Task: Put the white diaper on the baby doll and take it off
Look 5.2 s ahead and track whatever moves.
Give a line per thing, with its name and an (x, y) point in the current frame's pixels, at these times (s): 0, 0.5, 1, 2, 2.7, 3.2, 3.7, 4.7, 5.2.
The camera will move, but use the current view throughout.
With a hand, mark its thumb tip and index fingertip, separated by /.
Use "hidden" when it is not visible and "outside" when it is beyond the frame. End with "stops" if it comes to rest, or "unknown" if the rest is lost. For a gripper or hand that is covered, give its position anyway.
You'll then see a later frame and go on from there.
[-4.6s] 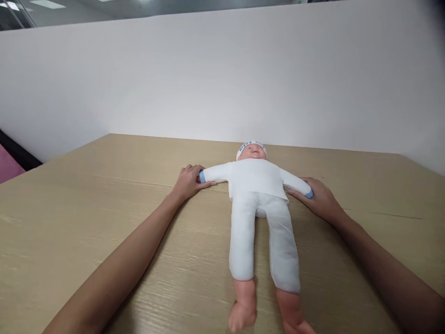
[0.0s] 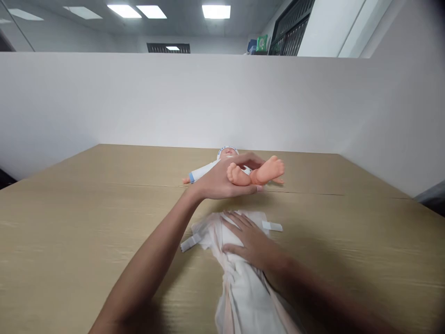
baby doll in white outfit: (231, 173) (227, 168) (231, 178) (232, 183) (231, 194) stops
white diaper: (240, 269) hidden hidden (234, 221) (234, 221) (235, 213) (229, 187) (232, 216) (230, 218)
left hand: (266, 192)/(269, 173) (254, 170)/(254, 156) (259, 200)/(261, 180) (206, 234)/(226, 230) (227, 255)/(224, 227) (222, 211)/(220, 216) (219, 169)/(217, 173) (259, 206)/(253, 194) (255, 209)/(251, 190)

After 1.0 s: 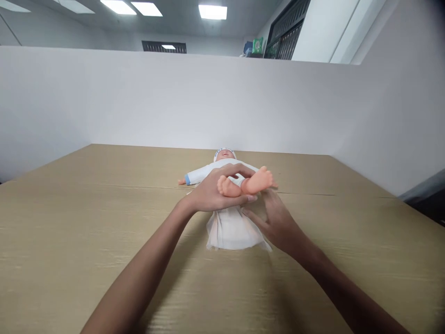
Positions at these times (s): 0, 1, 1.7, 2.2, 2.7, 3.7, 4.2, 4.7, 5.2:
baby doll in white outfit: (229, 180) (229, 184) (228, 195) stops
white diaper: hidden (232, 223) (232, 223) (232, 214) (226, 188) (229, 217) (227, 219) (228, 213) (226, 219)
left hand: (256, 202)/(258, 183) (204, 236)/(224, 231) (224, 256)/(221, 228) (219, 213)/(218, 218) (216, 170)/(214, 174) (256, 207)/(249, 195) (251, 210)/(248, 192) (230, 203)/(229, 184) (193, 214)/(183, 217)

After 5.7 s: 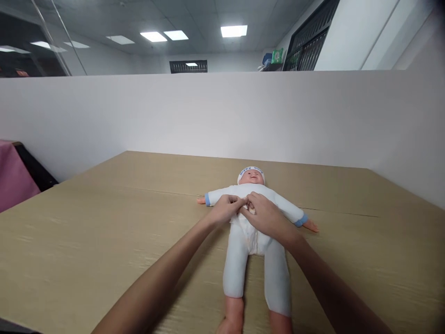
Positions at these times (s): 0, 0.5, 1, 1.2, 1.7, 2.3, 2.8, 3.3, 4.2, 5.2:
left hand: (247, 195)/(239, 209) (240, 200)/(234, 206) (252, 269)/(247, 275) (253, 254)/(243, 249) (252, 249)/(246, 249) (252, 249)/(244, 251) (250, 246)/(237, 235) (253, 244)/(248, 239) (249, 233)/(243, 235) (226, 223)/(225, 220)
right hand: (241, 205)/(249, 212) (253, 200)/(261, 200) (269, 272)/(270, 274) (269, 256)/(272, 259) (265, 256)/(264, 257) (264, 261)/(261, 257) (270, 253)/(267, 250) (267, 261)/(260, 254) (268, 243)/(269, 245) (293, 232)/(288, 232)

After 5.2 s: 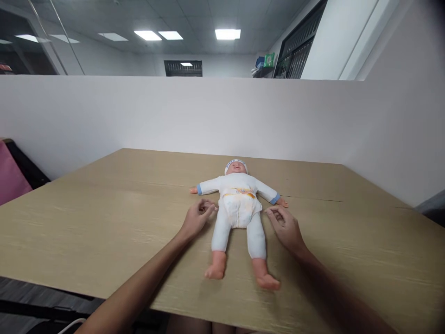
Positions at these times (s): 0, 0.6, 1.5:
baby doll in white outfit: (238, 193) (239, 195) outside
white diaper: (239, 209) (240, 212) outside
left hand: (214, 206)/(214, 205) (217, 190)/(212, 183) outside
right hand: (268, 212)/(266, 214) (260, 194)/(264, 190) outside

